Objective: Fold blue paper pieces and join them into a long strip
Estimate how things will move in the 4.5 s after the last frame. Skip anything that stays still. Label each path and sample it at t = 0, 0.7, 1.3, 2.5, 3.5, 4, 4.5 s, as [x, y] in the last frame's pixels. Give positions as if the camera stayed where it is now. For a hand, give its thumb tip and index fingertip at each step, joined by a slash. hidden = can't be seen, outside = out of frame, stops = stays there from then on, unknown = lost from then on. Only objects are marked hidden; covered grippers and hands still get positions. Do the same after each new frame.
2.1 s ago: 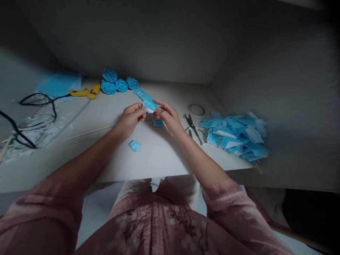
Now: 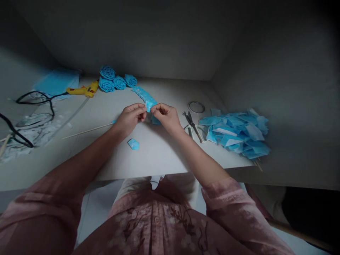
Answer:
folded blue paper petal: [150, 107] [150, 109] [150, 107] [151, 114] [149, 116] [151, 109] [151, 109]
right hand: [150, 109]/[152, 113] [149, 112]/[148, 104] [149, 109]/[149, 99] [150, 110]/[147, 103] [150, 115]/[152, 117] [151, 107]/[153, 109] [150, 109]/[150, 108]

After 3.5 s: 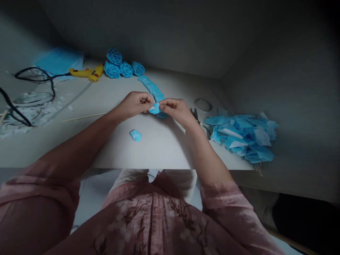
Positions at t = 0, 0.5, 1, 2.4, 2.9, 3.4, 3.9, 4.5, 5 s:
folded blue paper petal: [155, 108] [157, 100] [157, 101] [158, 103] [156, 101] [154, 108] [157, 103] [155, 105] [157, 101]
left hand: [154, 108]/[151, 107] [151, 97]/[149, 100] [152, 101]/[153, 101] [154, 100]/[153, 103] [152, 92]/[151, 95] [153, 103]/[151, 105] [157, 98]/[152, 103] [154, 105]/[150, 105] [154, 101]/[154, 105]
right hand: [156, 107]/[157, 109] [158, 99]/[159, 101] [157, 100]/[157, 100] [157, 101]/[156, 101] [159, 100]/[158, 100] [159, 100]/[159, 105] [159, 100]/[162, 103] [158, 105]/[160, 108] [157, 102]/[160, 106]

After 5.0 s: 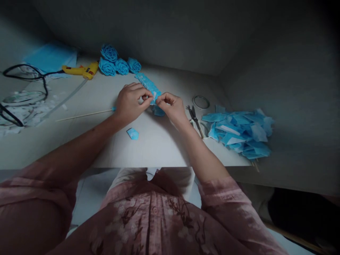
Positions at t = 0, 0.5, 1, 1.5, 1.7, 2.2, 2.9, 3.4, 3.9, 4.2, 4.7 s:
right hand: [154, 100]/[157, 104] [156, 101]/[159, 105] [156, 102]/[159, 105] [155, 102]/[158, 106] [156, 100]/[159, 105] [153, 102]/[157, 106] [151, 94]/[155, 104] [150, 94]/[155, 102] [152, 96]/[156, 103] [152, 97]/[155, 103] [155, 96]/[156, 93]

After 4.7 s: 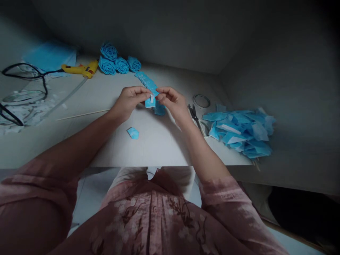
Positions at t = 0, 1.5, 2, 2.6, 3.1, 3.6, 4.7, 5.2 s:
folded blue paper petal: [150, 101] [155, 100] [157, 98] [154, 97] [162, 91] [159, 92] [163, 96] [166, 98]
small white tape backing: hidden hidden hidden [149, 102] [122, 85] hidden hidden hidden
right hand: [155, 95]/[156, 92] [157, 94]/[159, 90] [160, 94]/[162, 90] [158, 92]/[160, 88] [166, 85]/[166, 83] [163, 87]/[164, 85] [169, 91]/[168, 86] [169, 97]/[170, 92]

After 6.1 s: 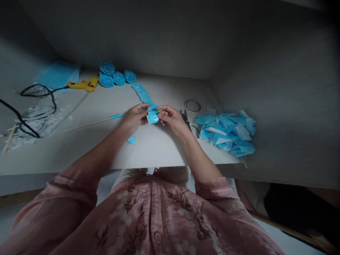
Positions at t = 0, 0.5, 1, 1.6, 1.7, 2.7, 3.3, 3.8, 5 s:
folded blue paper petal: [153, 118] [154, 115] [155, 115] [155, 115] [155, 115] [156, 117] [159, 113] [152, 118] [151, 120]
long strip of blue paper petals: [146, 98] [145, 98] [146, 98] [146, 99] [145, 98] [145, 100] [144, 102] [155, 99] [154, 99]
left hand: [150, 111]/[150, 105] [150, 111]/[150, 101] [151, 110]/[150, 100] [152, 111]/[149, 100] [152, 111]/[149, 99] [152, 111]/[147, 98] [137, 97]/[137, 99] [146, 83]/[145, 81] [149, 115]/[150, 116]
right hand: [156, 114]/[157, 110] [158, 112]/[160, 109] [158, 111]/[161, 109] [158, 111]/[161, 108] [158, 111]/[160, 108] [156, 111]/[161, 99] [160, 108]/[162, 95] [154, 116]/[160, 102] [163, 109]/[161, 101]

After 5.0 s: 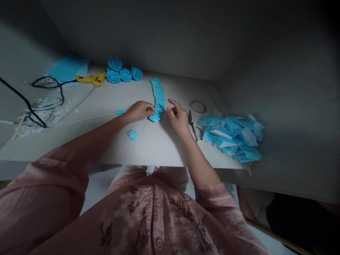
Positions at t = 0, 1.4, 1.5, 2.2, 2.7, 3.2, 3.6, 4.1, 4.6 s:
folded blue paper petal: [133, 135] [133, 135] [133, 135] [145, 121] [159, 109] [154, 111] stops
left hand: [153, 113]/[154, 115] [150, 106]/[151, 108] [145, 107]/[145, 109] [140, 119]/[138, 120] [150, 111]/[150, 109] [152, 114]/[147, 119] [151, 114]/[147, 119] [152, 116]/[151, 118] [152, 117]/[151, 118]
right hand: [167, 108]/[166, 100] [164, 116]/[159, 106] [166, 114]/[161, 104] [164, 107]/[160, 104] [160, 108]/[160, 102] [159, 110]/[158, 101] [156, 114]/[155, 104] [157, 114]/[157, 102] [156, 117]/[152, 105]

